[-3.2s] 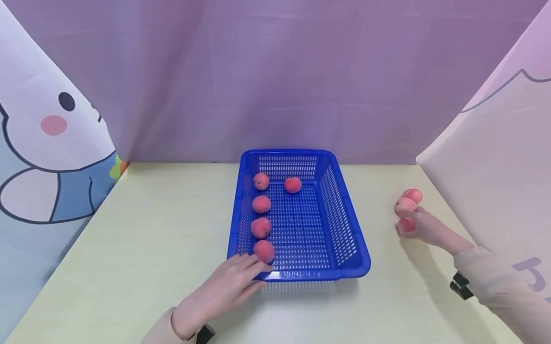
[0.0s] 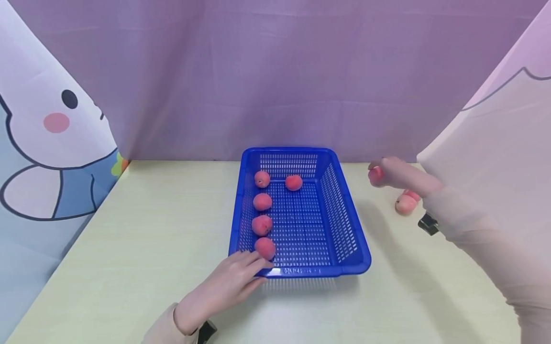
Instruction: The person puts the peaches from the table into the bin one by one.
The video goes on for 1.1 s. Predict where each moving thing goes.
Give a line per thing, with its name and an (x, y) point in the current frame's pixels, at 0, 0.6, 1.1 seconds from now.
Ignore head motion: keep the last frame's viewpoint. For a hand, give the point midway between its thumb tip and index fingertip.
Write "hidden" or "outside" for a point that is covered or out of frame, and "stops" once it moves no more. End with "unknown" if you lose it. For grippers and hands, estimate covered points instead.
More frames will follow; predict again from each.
pink peach: (376, 175) (356, 161) (337, 157)
right hand: (371, 176) (352, 163) (337, 159)

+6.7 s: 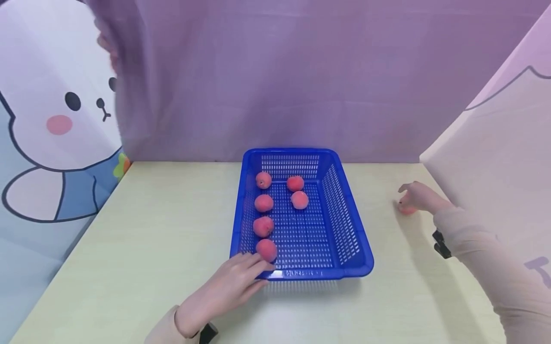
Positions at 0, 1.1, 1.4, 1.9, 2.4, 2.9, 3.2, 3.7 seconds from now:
pale pink peach: (405, 205) (405, 205) (402, 203) (397, 197) (393, 183) (385, 174) (382, 168) (368, 156)
right hand: (400, 199) (404, 204) (399, 203) (395, 194) (402, 183) (386, 176) (382, 171) (365, 159)

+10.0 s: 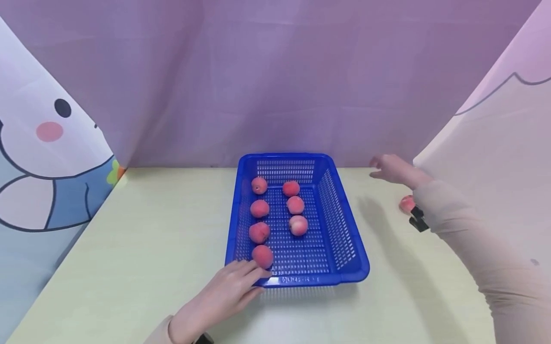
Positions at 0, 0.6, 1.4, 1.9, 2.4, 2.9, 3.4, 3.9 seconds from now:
pink peach: (408, 204) (408, 204) (408, 204) (407, 203) (406, 202) (405, 196) (400, 189) (397, 180)
right hand: (368, 172) (397, 190) (401, 199) (401, 201) (397, 201) (401, 197) (394, 190) (392, 182)

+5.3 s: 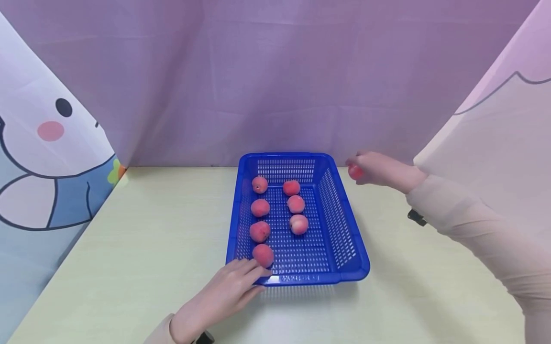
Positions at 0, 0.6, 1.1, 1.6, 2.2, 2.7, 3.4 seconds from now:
pink peach: (356, 172) (332, 189) (316, 206) (308, 220) (300, 234) (299, 246) hidden
right hand: (351, 176) (328, 193) (310, 210) (300, 229) (292, 238) (281, 245) unknown

